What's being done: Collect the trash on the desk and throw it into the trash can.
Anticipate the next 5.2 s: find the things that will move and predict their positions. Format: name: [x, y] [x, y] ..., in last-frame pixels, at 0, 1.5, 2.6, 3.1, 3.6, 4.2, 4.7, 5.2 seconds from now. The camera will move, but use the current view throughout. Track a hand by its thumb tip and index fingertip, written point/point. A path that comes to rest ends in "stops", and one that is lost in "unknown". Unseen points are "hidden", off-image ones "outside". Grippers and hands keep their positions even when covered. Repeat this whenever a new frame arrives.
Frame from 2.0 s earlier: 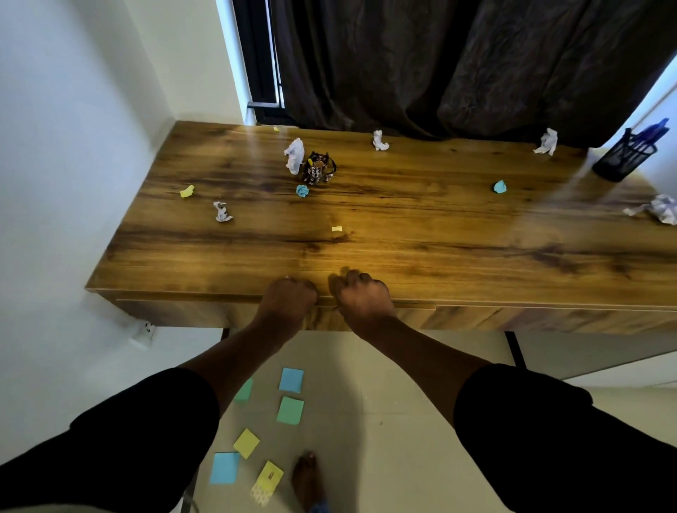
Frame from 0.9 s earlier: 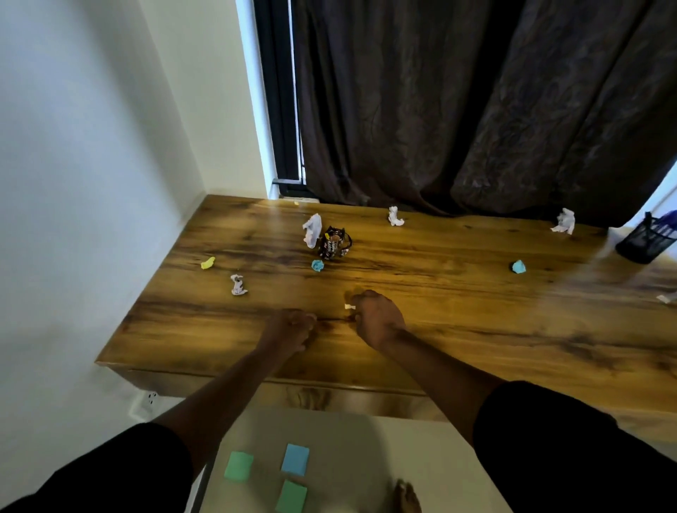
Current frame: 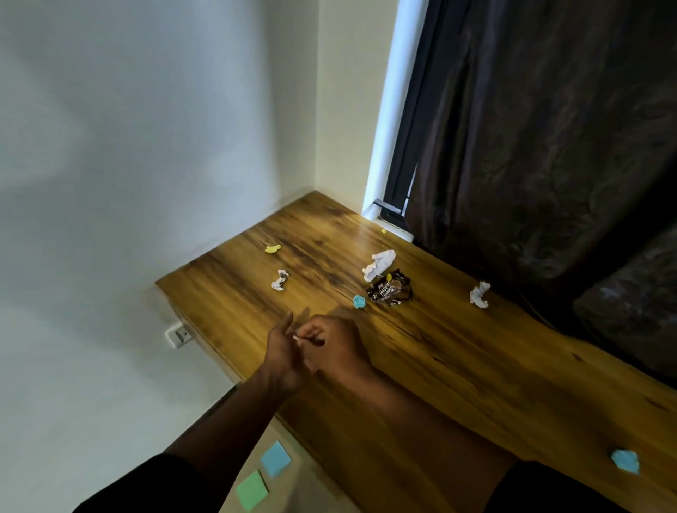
small flat yellow paper scrap: [296, 338] [239, 282] [238, 267] hidden hidden hidden hidden hidden
crumpled white printed paper: [279, 280] [257, 268] [231, 269] [279, 257] [301, 250] [323, 248] [330, 253] [320, 259]
crumpled yellow paper: [273, 249] [273, 249] [270, 244] [285, 252] [308, 247] [329, 245] [334, 248] [326, 254]
tiny yellow paper bit: [383, 231] [383, 231] [383, 231] [383, 231] hidden hidden [325, 260] [316, 265]
left hand: [297, 315]/[326, 331] [220, 261]/[249, 265] [216, 248]/[245, 250] [268, 241]/[292, 239] [294, 230]/[316, 236] [317, 229]/[337, 236] [323, 237]/[343, 239] [314, 240]/[335, 243]
right hand: [299, 342]/[299, 337] [251, 271]/[250, 266] [267, 245]/[261, 236] [298, 228]/[299, 229] [371, 229]/[372, 225] [375, 234]/[369, 235] [347, 236]/[342, 233] [375, 259]/[377, 259]

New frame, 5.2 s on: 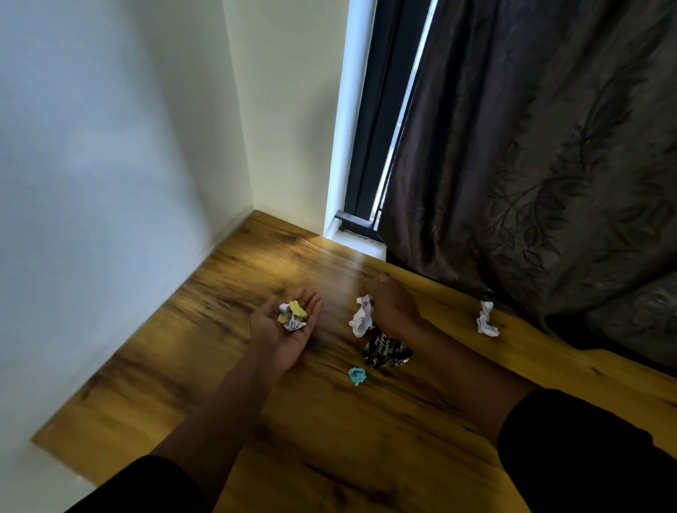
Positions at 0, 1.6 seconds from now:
large crumpled white tissue: [362, 316] [314, 345]
small crumpled blue paper ball: [358, 376] [346, 350]
left hand: [279, 298]/[308, 294] [315, 308]/[328, 296]
right hand: [362, 303]/[364, 301] [347, 355]/[347, 331]

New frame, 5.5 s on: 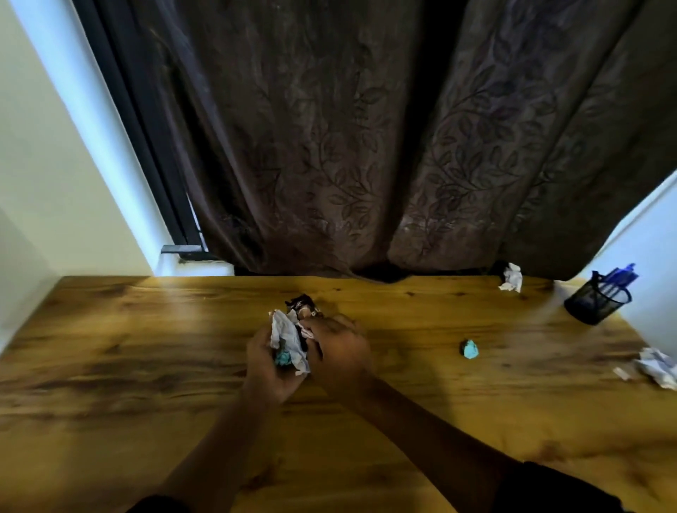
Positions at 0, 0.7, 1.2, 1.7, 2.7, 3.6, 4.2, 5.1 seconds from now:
large crumpled white tissue: [288, 338] [348, 344] [394, 348] [437, 340] [452, 332] [470, 350] [472, 363] [551, 369]
small crumpled blue paper ball: [282, 359] [339, 361] [385, 364] [429, 355] [447, 344] [463, 358] [461, 363] [538, 373]
dark snack wrapper: [304, 309] [374, 322] [420, 329] [462, 317] [476, 311] [498, 316] [496, 322] [576, 342]
twisted white paper scrap: [307, 334] [366, 337] [413, 341] [453, 328] [471, 323] hidden hidden hidden
crumpled light blue paper: [470, 349] [469, 341] [468, 336] [469, 329] [470, 318] [481, 331] [490, 342] [562, 350]
small crumpled white paper: [512, 278] [512, 278] [512, 278] [512, 278] [514, 280] [468, 333] [465, 347] [547, 357]
left hand: [285, 314]/[306, 313] [341, 319]/[361, 323] [386, 325]/[403, 331] [423, 326]/[452, 314] [450, 307]/[453, 312] [459, 311]/[493, 321] [487, 329]/[493, 334] [565, 338]/[553, 343]
right hand: [310, 341]/[303, 317] [450, 358]/[447, 324] [471, 344]/[461, 329] [471, 320]/[469, 297] [513, 291]/[509, 280] [489, 344]/[484, 323] [499, 344]/[498, 325] [638, 377]/[638, 373]

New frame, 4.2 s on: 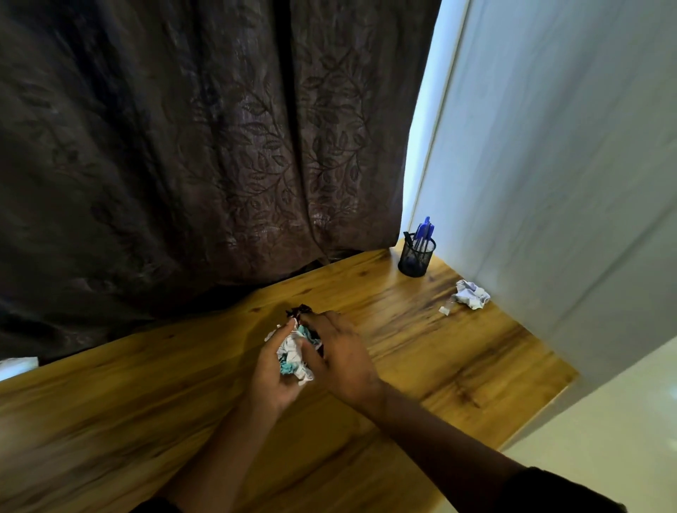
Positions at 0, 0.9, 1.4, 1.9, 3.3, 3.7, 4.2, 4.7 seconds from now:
large crumpled white tissue: [296, 362] [377, 333] [386, 331] [361, 343] [490, 404] [608, 472] outside outside
small crumpled blue paper ball: [286, 366] [367, 341] [376, 340] [351, 345] [484, 416] [605, 491] outside outside
dark snack wrapper: [300, 315] [385, 303] [396, 304] [384, 319] [516, 368] [645, 448] [620, 499] outside
crumpled light blue paper: [307, 334] [381, 313] [391, 315] hidden hidden hidden hidden hidden
small crumpled white paper: [291, 347] [376, 322] [384, 321] hidden hidden hidden hidden hidden
large crumpled white paper with tag: [471, 295] [472, 292] [419, 279] [358, 309] [467, 377] [546, 447] [550, 512] outside
left hand: [299, 323]/[313, 324] [377, 302]/[379, 307] [384, 303]/[393, 310] [350, 302]/[379, 302] [496, 365]/[511, 377] [581, 431]/[614, 450] [594, 499]/[607, 508] outside
right hand: [302, 336]/[303, 317] [454, 306]/[455, 303] [439, 287]/[430, 280] [373, 311]/[385, 319] [510, 374]/[517, 358] [644, 460]/[647, 443] outside/[624, 505] outside

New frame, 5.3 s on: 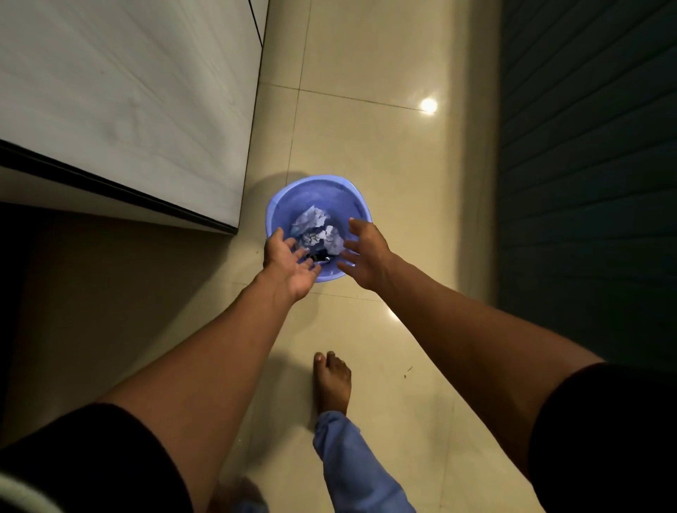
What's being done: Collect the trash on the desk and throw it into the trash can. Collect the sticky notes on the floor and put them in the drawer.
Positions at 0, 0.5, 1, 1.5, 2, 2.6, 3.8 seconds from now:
left hand: [286, 232]/[299, 240] [248, 238]/[285, 242] unknown
right hand: [347, 226]/[341, 231] [322, 203]/[312, 225] unknown

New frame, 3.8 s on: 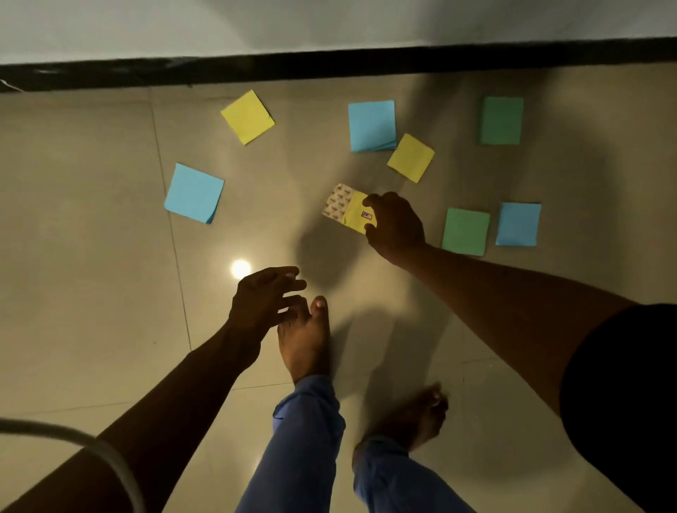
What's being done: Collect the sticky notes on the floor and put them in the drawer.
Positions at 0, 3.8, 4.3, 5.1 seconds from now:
yellow sticky note pad with patterned backing: [352, 208] [240, 269] [204, 285] [213, 287]
yellow sticky note pad: [248, 116] [194, 263] [169, 286] [183, 292]
blue sticky note pad: [194, 193] [194, 193] [188, 196] [218, 202]
left hand: [291, 278]/[300, 273] [294, 299]/[284, 298] [187, 278]/[192, 263] [197, 283]/[202, 266]
right hand: [368, 229]/[368, 207] [190, 253]/[186, 235] [194, 205]/[193, 164] [232, 206]/[232, 190]

